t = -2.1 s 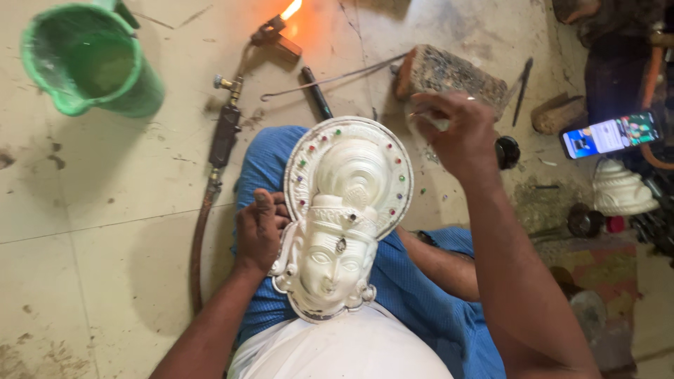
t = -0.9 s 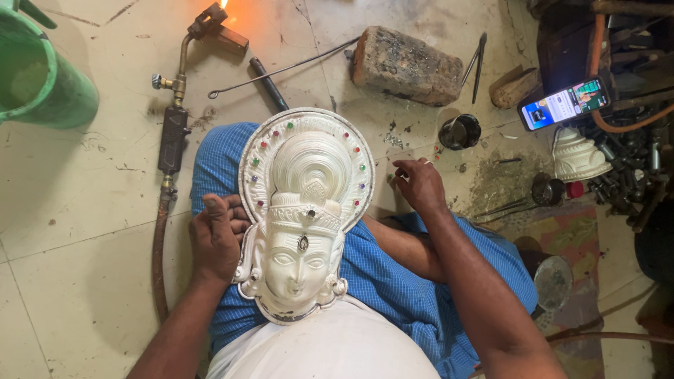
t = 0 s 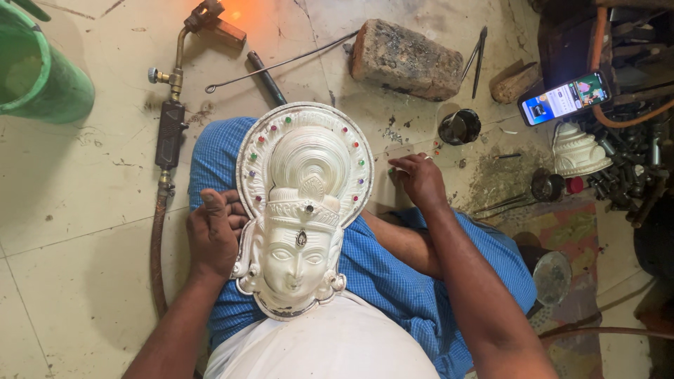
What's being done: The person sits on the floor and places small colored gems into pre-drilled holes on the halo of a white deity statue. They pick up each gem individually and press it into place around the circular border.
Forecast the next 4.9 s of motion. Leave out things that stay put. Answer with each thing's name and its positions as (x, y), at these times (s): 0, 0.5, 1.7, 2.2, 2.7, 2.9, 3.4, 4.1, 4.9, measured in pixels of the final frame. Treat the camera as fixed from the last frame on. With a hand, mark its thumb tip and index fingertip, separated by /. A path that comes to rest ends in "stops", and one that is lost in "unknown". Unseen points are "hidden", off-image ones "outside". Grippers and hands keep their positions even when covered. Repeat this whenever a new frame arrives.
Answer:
left hand: (206, 191)/(243, 195) (206, 192)/(243, 197) (211, 196)/(251, 200) stops
right hand: (398, 173)/(392, 162) (397, 172)/(388, 166) (342, 115)/(335, 106) (339, 122)/(331, 110) (333, 124)/(326, 114) (333, 127)/(325, 116) (335, 128)/(324, 112) (337, 127)/(328, 116) (389, 121)/(383, 103)

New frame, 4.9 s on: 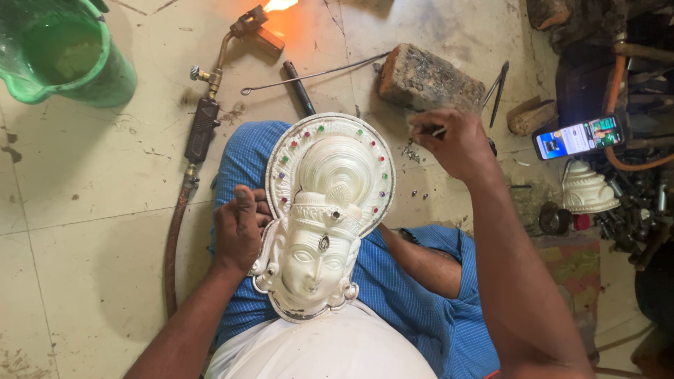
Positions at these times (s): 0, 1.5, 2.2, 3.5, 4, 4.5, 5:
right hand: (416, 139)/(411, 121) (418, 195)/(420, 187) (418, 190)/(419, 183) (341, 135)/(332, 109) (338, 132)/(331, 110) (364, 119)/(358, 96) (424, 150)/(433, 130)

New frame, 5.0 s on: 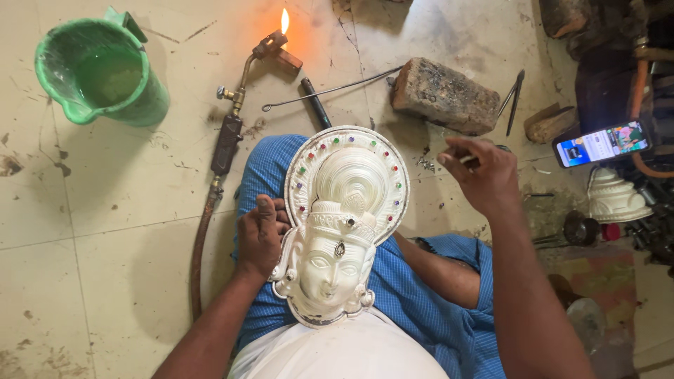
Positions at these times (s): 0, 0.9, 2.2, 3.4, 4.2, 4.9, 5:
right hand: (439, 158)/(448, 139) (438, 181)/(438, 168) (396, 144)/(381, 126) (441, 179)/(432, 169) (415, 206)/(410, 200) stops

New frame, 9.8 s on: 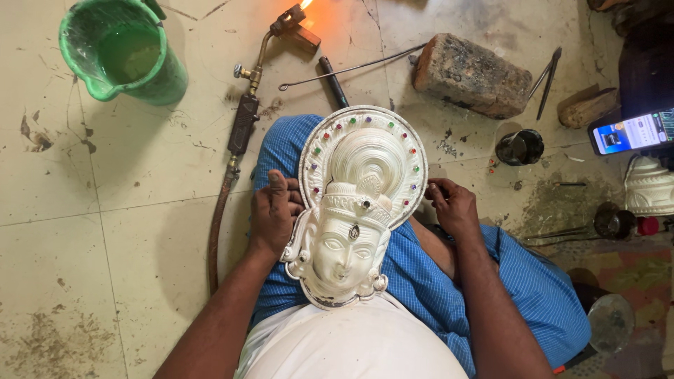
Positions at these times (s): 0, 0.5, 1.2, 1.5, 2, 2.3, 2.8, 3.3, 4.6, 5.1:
right hand: (433, 186)/(430, 181) (448, 184)/(447, 177) (411, 212)/(416, 198) (406, 211)/(411, 196) (405, 211)/(408, 197) (406, 210)/(408, 198) (402, 215)/(407, 203) stops

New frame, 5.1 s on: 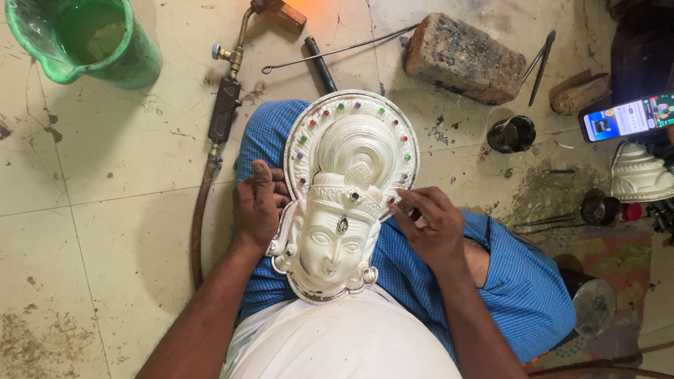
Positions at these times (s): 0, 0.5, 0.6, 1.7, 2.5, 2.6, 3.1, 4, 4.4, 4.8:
small green gem: (406, 157) (406, 157) (406, 157) (406, 157) (407, 158) (407, 162) (415, 167) (412, 169) (407, 169) (405, 169)
right hand: (393, 209)/(398, 192) (406, 190)/(406, 172) (407, 187)/(406, 172) (409, 196)/(408, 178) (412, 167)/(411, 152) (410, 173)/(410, 160) (417, 172)/(419, 159) (414, 178)/(415, 165) (411, 177)/(411, 164) (409, 176)/(409, 163)

